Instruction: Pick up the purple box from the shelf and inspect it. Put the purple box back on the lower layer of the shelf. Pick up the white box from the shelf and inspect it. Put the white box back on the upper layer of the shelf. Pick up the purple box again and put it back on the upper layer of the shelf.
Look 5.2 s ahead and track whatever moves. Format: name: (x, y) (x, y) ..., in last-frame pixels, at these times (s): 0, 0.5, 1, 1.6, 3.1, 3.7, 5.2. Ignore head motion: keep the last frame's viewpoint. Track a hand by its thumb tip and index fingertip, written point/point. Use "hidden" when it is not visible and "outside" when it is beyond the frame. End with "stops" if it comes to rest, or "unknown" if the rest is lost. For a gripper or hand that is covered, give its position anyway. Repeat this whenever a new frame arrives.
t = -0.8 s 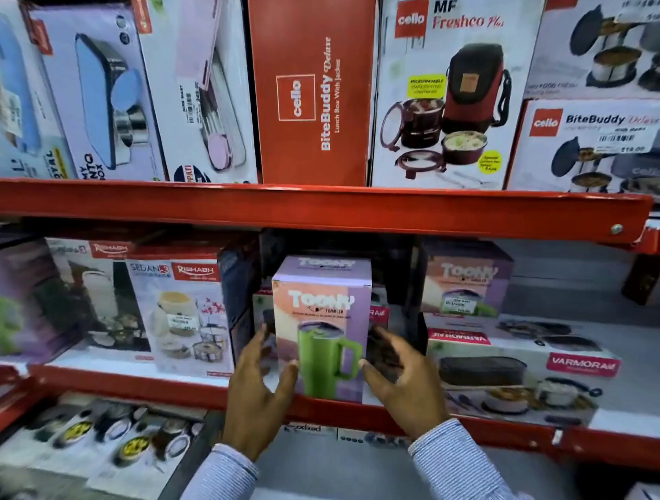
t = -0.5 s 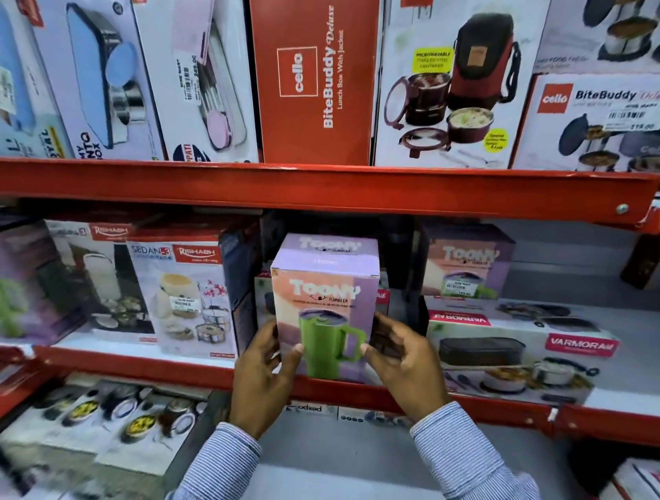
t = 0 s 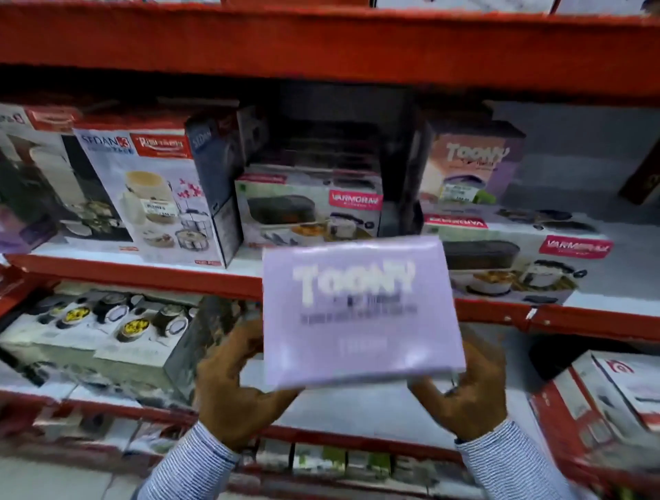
purple Toony tumbler box: (333, 276) (356, 352) (358, 379) (363, 368) (363, 368) (363, 368) (397, 341)
white Varmora lunch box carton: (511, 256) (511, 256) (511, 256) (511, 256) (310, 234) (300, 238) (297, 238)

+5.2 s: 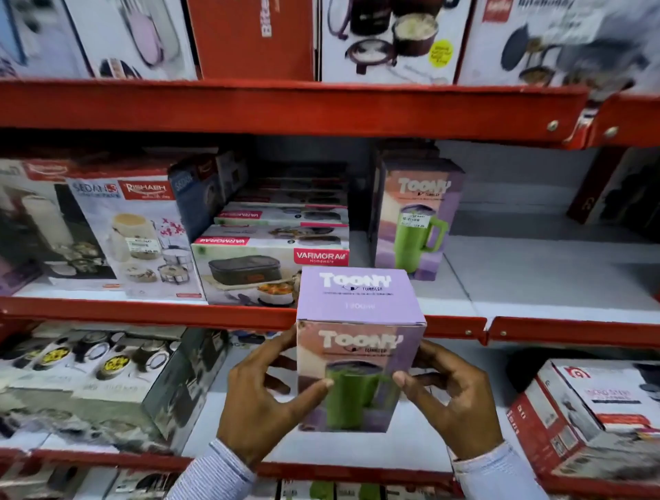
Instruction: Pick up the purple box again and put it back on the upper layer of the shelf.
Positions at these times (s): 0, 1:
purple Toony tumbler box: (357, 350) (433, 248)
left hand: (331, 388)/(305, 330) (416, 256)/(393, 229)
right hand: (398, 376)/(403, 340) (469, 252)/(470, 231)

